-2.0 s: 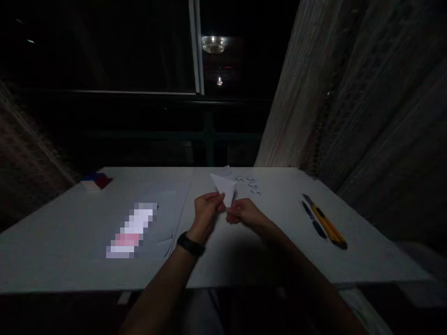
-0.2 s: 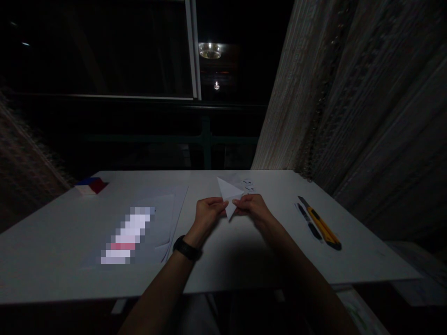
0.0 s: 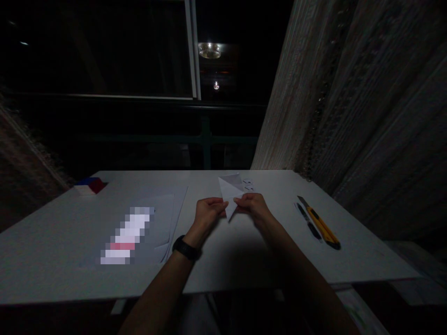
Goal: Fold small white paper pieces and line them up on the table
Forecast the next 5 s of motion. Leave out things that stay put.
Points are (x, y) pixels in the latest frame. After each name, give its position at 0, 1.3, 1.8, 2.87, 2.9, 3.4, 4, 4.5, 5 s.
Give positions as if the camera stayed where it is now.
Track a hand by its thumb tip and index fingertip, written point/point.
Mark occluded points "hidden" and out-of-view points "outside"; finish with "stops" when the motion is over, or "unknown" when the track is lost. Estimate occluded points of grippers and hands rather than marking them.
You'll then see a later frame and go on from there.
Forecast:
folded white paper: (230, 195) (228, 195) (227, 192) (217, 186) (218, 186) (227, 195) (227, 200) (227, 203) (225, 203)
left hand: (231, 203)/(226, 202) (227, 202)/(224, 201) (225, 201)/(221, 199) (224, 200)/(218, 208) (224, 200)/(218, 208) (233, 210)/(229, 210) (234, 219)/(232, 211) stops
right hand: (234, 200)/(242, 205) (230, 203)/(235, 209) (225, 204)/(232, 210) (220, 211)/(226, 217) (221, 211)/(226, 218) (233, 209)/(236, 196) (237, 206)/(239, 193) (235, 217)/(232, 197) (237, 212)/(236, 193)

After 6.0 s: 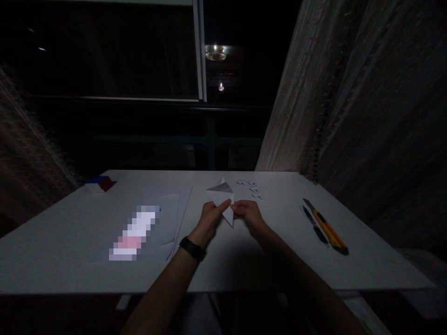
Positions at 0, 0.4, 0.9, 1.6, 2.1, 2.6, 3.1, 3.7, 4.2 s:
folded white paper: (223, 196) (217, 196) (208, 193) (216, 194) (218, 193) (218, 193) (219, 193) (226, 202) (226, 202)
left hand: (231, 202)/(231, 204) (228, 201)/(226, 201) (218, 196)/(216, 196) (221, 196)/(223, 202) (224, 199)/(228, 202) (226, 198)/(231, 199) (227, 199)/(232, 202) (229, 207)/(230, 201) (230, 212)/(230, 202)
right hand: (231, 207)/(232, 210) (228, 210)/(228, 214) (223, 217)/(222, 220) (223, 217)/(228, 196) (230, 206)/(229, 198) (234, 203)/(233, 193) (232, 206)/(234, 194) (241, 210)/(236, 208) (243, 220)/(238, 214)

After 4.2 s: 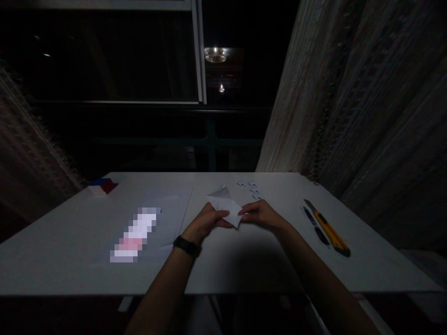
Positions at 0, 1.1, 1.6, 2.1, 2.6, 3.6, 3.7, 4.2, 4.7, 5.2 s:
folded white paper: (226, 204) (225, 198) (229, 200) (232, 202) (235, 206) (237, 216) (237, 214) (237, 221) (239, 220) (238, 216)
left hand: (230, 214)/(230, 203) (233, 207)/(230, 200) (223, 195)/(227, 196) (222, 196)/(224, 195) (224, 199)/(225, 192) (234, 209)/(237, 208) (233, 207)/(235, 204) (233, 207)/(235, 211) (233, 207)/(236, 210) (235, 210)/(233, 204)
right hand: (243, 221)/(239, 216) (241, 205)/(242, 197) (246, 201)/(244, 194) (242, 207)/(248, 201) (246, 201)/(249, 192) (246, 203)/(248, 191) (247, 200)/(246, 196) (241, 203)/(239, 205) (239, 206)/(239, 210) (244, 204)/(236, 210)

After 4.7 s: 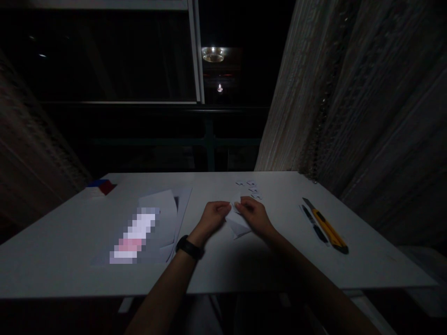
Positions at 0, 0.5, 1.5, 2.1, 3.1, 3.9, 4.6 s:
left hand: (232, 207)/(235, 209) (234, 210)/(232, 203) (234, 207)/(233, 210) (234, 211)/(234, 206) (235, 210)/(235, 203) (236, 211)/(236, 205) (230, 204)/(229, 200)
right hand: (238, 205)/(238, 210) (243, 203)/(235, 209) (240, 208)/(240, 203) (236, 211)/(238, 201) (239, 208)/(242, 198) (239, 210)/(240, 199) (248, 200)/(243, 192)

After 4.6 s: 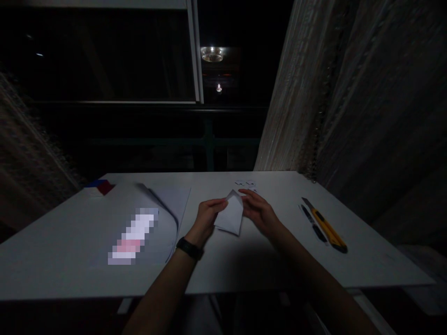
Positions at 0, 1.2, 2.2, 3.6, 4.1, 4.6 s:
folded white paper: (230, 214) (229, 223) stops
left hand: (229, 204)/(228, 200) (232, 208)/(234, 205) (233, 207)/(233, 205) (235, 211)/(233, 206) stops
right hand: (247, 200)/(242, 192) (242, 207)/(238, 203) unknown

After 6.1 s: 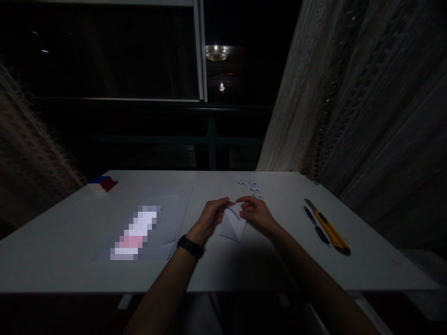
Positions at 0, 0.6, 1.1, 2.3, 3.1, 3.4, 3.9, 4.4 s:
left hand: (230, 204)/(235, 205) (238, 215)/(235, 206) (232, 205)/(231, 207) (234, 208)/(233, 202) stops
right hand: (240, 215)/(238, 203) (240, 210)/(239, 209) (240, 208)/(235, 210) (238, 206)/(238, 211) (237, 211)/(239, 211) (236, 217)/(240, 212) (238, 213)/(243, 209) (237, 210)/(246, 215)

